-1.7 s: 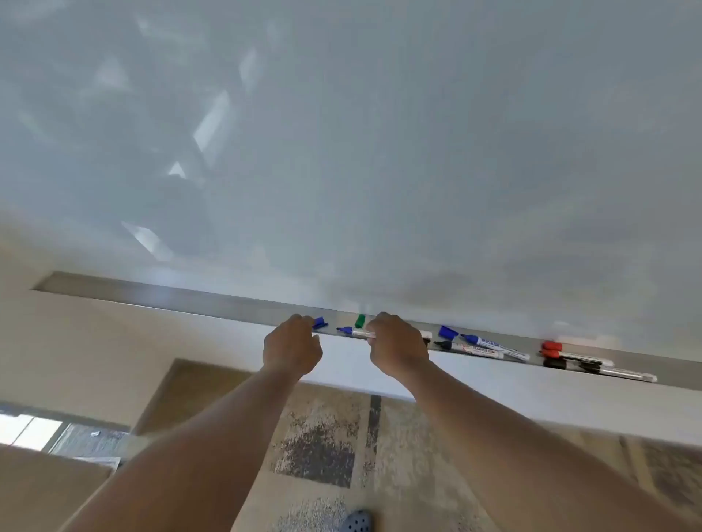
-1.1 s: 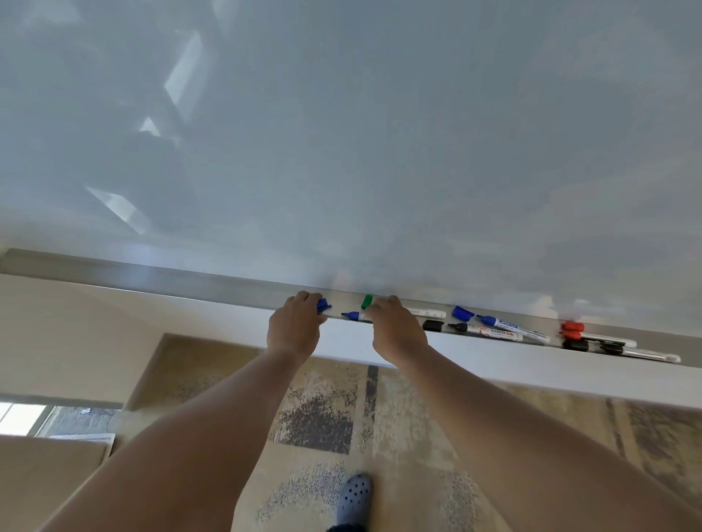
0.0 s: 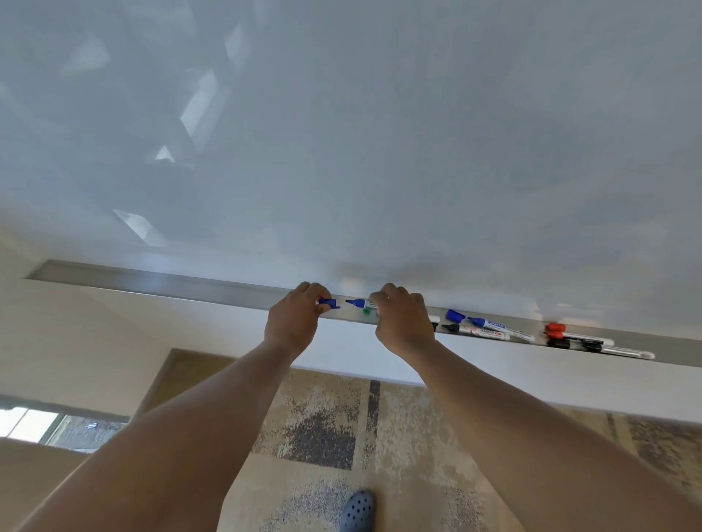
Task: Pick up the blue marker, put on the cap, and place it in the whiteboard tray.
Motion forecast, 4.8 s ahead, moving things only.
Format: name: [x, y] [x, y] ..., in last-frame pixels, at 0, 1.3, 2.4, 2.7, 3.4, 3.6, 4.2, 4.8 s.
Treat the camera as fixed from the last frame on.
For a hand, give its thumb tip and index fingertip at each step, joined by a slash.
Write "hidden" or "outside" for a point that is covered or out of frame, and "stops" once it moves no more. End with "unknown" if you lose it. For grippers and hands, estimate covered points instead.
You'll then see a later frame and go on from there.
slim blue marker: [371, 304] [394, 302] [462, 263] [410, 260] [371, 296] [365, 305] [362, 314] [359, 316]
slim blue marker cap: [328, 303] [363, 273] [455, 212] [374, 231] [342, 292] [338, 302] [339, 311] [340, 314]
left hand: [322, 298]/[326, 295] [369, 280]/[369, 259] [457, 234]/[463, 202] [388, 233]/[376, 214] [332, 287]/[336, 291] [332, 295]/[329, 300] [332, 301]/[335, 304] [329, 307]/[330, 318]
right hand: [385, 316]/[371, 297] [398, 310]/[384, 289] [476, 206]/[444, 263] [426, 270]/[425, 266] [395, 297]/[387, 288] [387, 305]/[384, 300] [385, 317]/[380, 316] [381, 314]/[379, 314]

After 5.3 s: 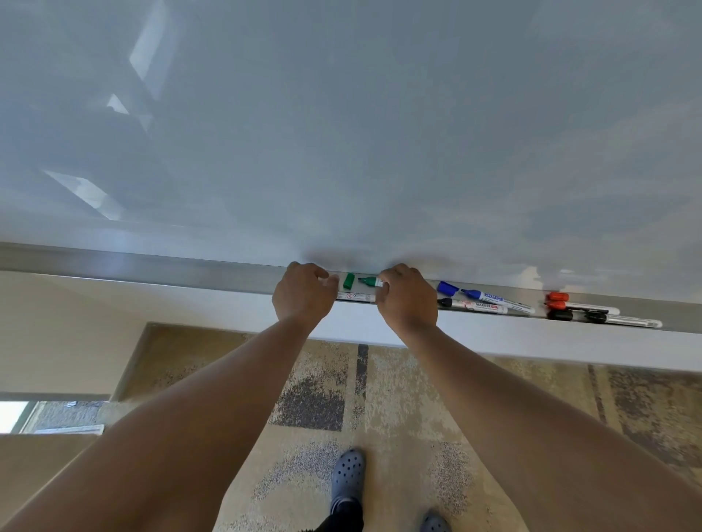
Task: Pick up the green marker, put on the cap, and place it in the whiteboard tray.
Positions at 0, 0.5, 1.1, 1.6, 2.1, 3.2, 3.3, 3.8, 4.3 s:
green marker: [378, 283] [388, 286] [398, 286] [414, 298] [461, 296] [601, 211] [616, 195] outside outside
green marker cap: [349, 281] [349, 279] [344, 273] [355, 274] [377, 277] [503, 87] [529, 51] [620, 46] outside
left hand: [334, 272]/[328, 273] [352, 280]/[346, 289] [342, 275]/[337, 267] [338, 294]/[347, 291] [376, 279]/[383, 287] [524, 91]/[514, 43] [554, 58]/[543, 1] [657, 61]/[633, 1] [675, 166]/outside
right hand: [390, 284]/[384, 278] [403, 286]/[393, 279] [412, 291]/[401, 280] [431, 307]/[413, 285] [474, 312]/[453, 285] [556, 209]/[541, 164] [561, 198]/[546, 152] [688, 118]/[551, 188] outside/[642, 242]

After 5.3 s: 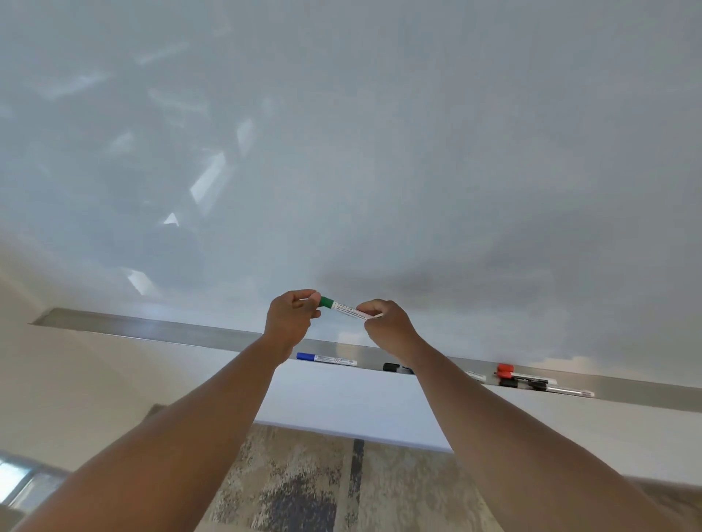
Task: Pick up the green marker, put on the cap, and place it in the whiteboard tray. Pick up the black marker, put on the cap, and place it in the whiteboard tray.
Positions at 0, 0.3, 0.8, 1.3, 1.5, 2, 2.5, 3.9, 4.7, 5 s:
green marker: [348, 310] [338, 327] [332, 339] [329, 348] [327, 348] [326, 348] [337, 356] stops
green marker cap: [325, 302] [316, 323] [311, 341] [308, 348] stops
black marker: [406, 371] [406, 371] [406, 371] [406, 371] [406, 371] [406, 371] [406, 371] [425, 368] [442, 350] [458, 332]
black marker cap: [391, 367] [391, 367] [391, 367] [391, 367] [391, 367] [391, 367] [391, 367] [387, 365] [401, 343] [410, 328]
left hand: [315, 293]/[316, 293] [307, 312]/[307, 316] [300, 333]/[302, 334] [293, 342]/[300, 339] [291, 345]/[300, 340] [289, 348]/[302, 349] [332, 346]/[344, 338] [384, 364]/[389, 358] [397, 342]/[406, 337] [405, 327]/[416, 322]
right hand: [375, 324]/[357, 309] [365, 335]/[357, 325] [363, 347]/[352, 344] [360, 355]/[353, 351] [359, 356]/[351, 355] [358, 354]/[349, 353] [400, 351]/[391, 349] [438, 370]/[429, 362] [448, 356]/[437, 345] [464, 338]/[448, 322]

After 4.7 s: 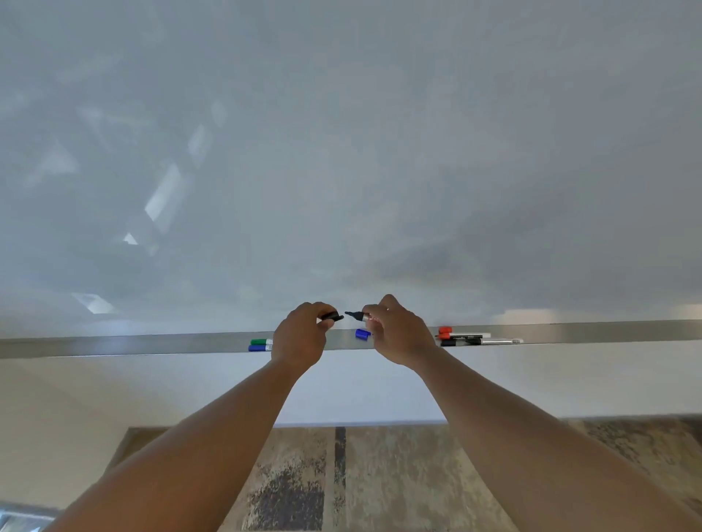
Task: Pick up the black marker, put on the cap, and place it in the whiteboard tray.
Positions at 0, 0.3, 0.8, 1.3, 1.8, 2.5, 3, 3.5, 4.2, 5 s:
black marker: [367, 317] [370, 296] [373, 276] [381, 246] [395, 239] [382, 249] [341, 258] [321, 291] [331, 324] [336, 342]
black marker cap: [331, 317] [330, 301] [336, 278] [343, 225] [385, 176] [376, 201] [312, 232] [297, 282] [314, 325] [321, 345]
left hand: [326, 316]/[335, 311] [323, 299]/[334, 293] [329, 274]/[339, 265] [339, 221]/[344, 209] [388, 186]/[393, 175] [380, 214]/[386, 200] [329, 232]/[322, 234] [307, 278]/[300, 278] [306, 322]/[309, 319] [307, 348]/[300, 326]
right hand: [373, 322]/[364, 314] [376, 301]/[364, 289] [376, 277]/[358, 265] [369, 241]/[356, 230] [398, 162]/[358, 219] [375, 185]/[337, 210] [337, 255]/[343, 256] [336, 297]/[326, 291] [344, 322]/[336, 322] [348, 343]/[341, 338]

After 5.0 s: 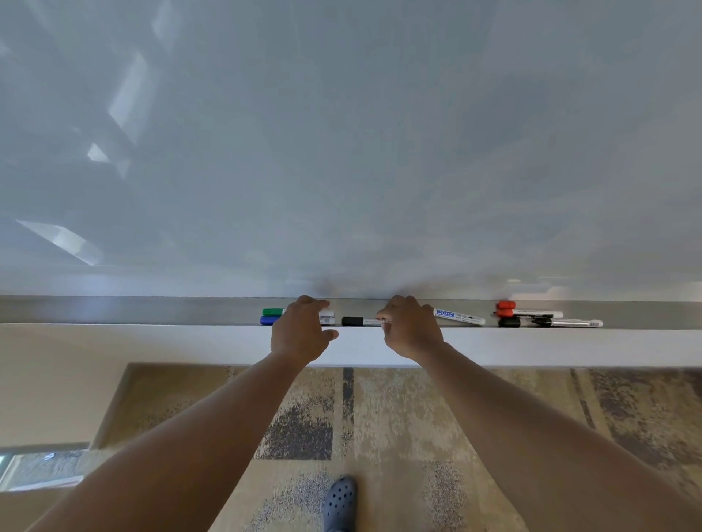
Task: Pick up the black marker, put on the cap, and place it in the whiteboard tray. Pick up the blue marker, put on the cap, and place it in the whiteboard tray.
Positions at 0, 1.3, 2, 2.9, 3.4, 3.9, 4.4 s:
thick blue marker: [452, 316] [437, 312] [452, 307] [461, 306] [480, 295] [548, 270] outside
thick blue marker cap: hidden [405, 306] hidden [399, 302] [411, 288] [475, 250] [616, 131]
left hand: [337, 328]/[326, 297] [388, 306]/[405, 287] [399, 307]/[406, 310] [395, 308]/[406, 299] [405, 294]/[413, 280] [465, 251]/[474, 231] [628, 124]/[606, 89]
right hand: [388, 321]/[377, 312] [445, 314]/[439, 305] [455, 312]/[452, 302] [470, 319]/[457, 302] [492, 307]/[474, 286] [557, 270]/[526, 242] [670, 195]/[619, 150]

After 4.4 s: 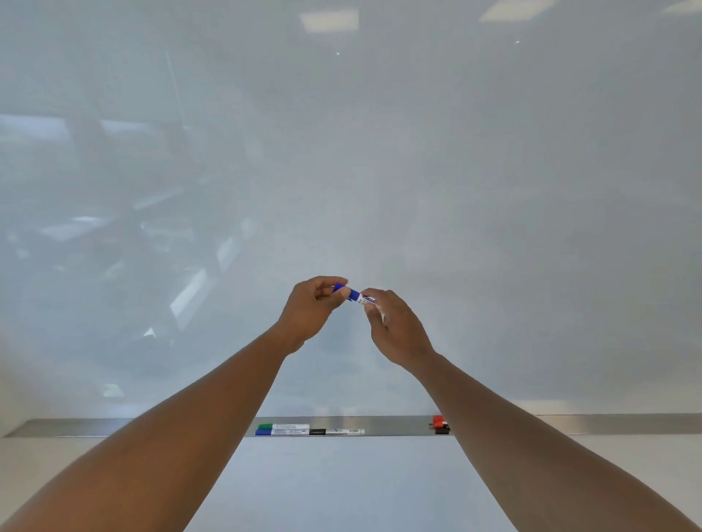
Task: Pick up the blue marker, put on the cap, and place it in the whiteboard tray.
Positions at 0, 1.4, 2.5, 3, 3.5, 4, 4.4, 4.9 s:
thick blue marker: [370, 303] [355, 319] [334, 396] [335, 413] [337, 420] [334, 423] [335, 423] [344, 421]
thick blue marker cap: [342, 290] [334, 304] [315, 390] [315, 408] [318, 416] [317, 419] [315, 420] [322, 420]
left hand: [346, 288]/[348, 282] [347, 304]/[340, 298] [310, 393]/[313, 389] [311, 407]/[313, 403] [314, 414]/[316, 411] [313, 419]/[315, 418] [317, 422]/[315, 414] [331, 418]/[331, 410]
right hand: [371, 304]/[361, 295] [355, 321]/[363, 325] [347, 398]/[341, 399] [355, 414]/[343, 414] [354, 421]/[345, 417] [349, 425]/[343, 422] [347, 424]/[343, 419] [365, 420]/[364, 411]

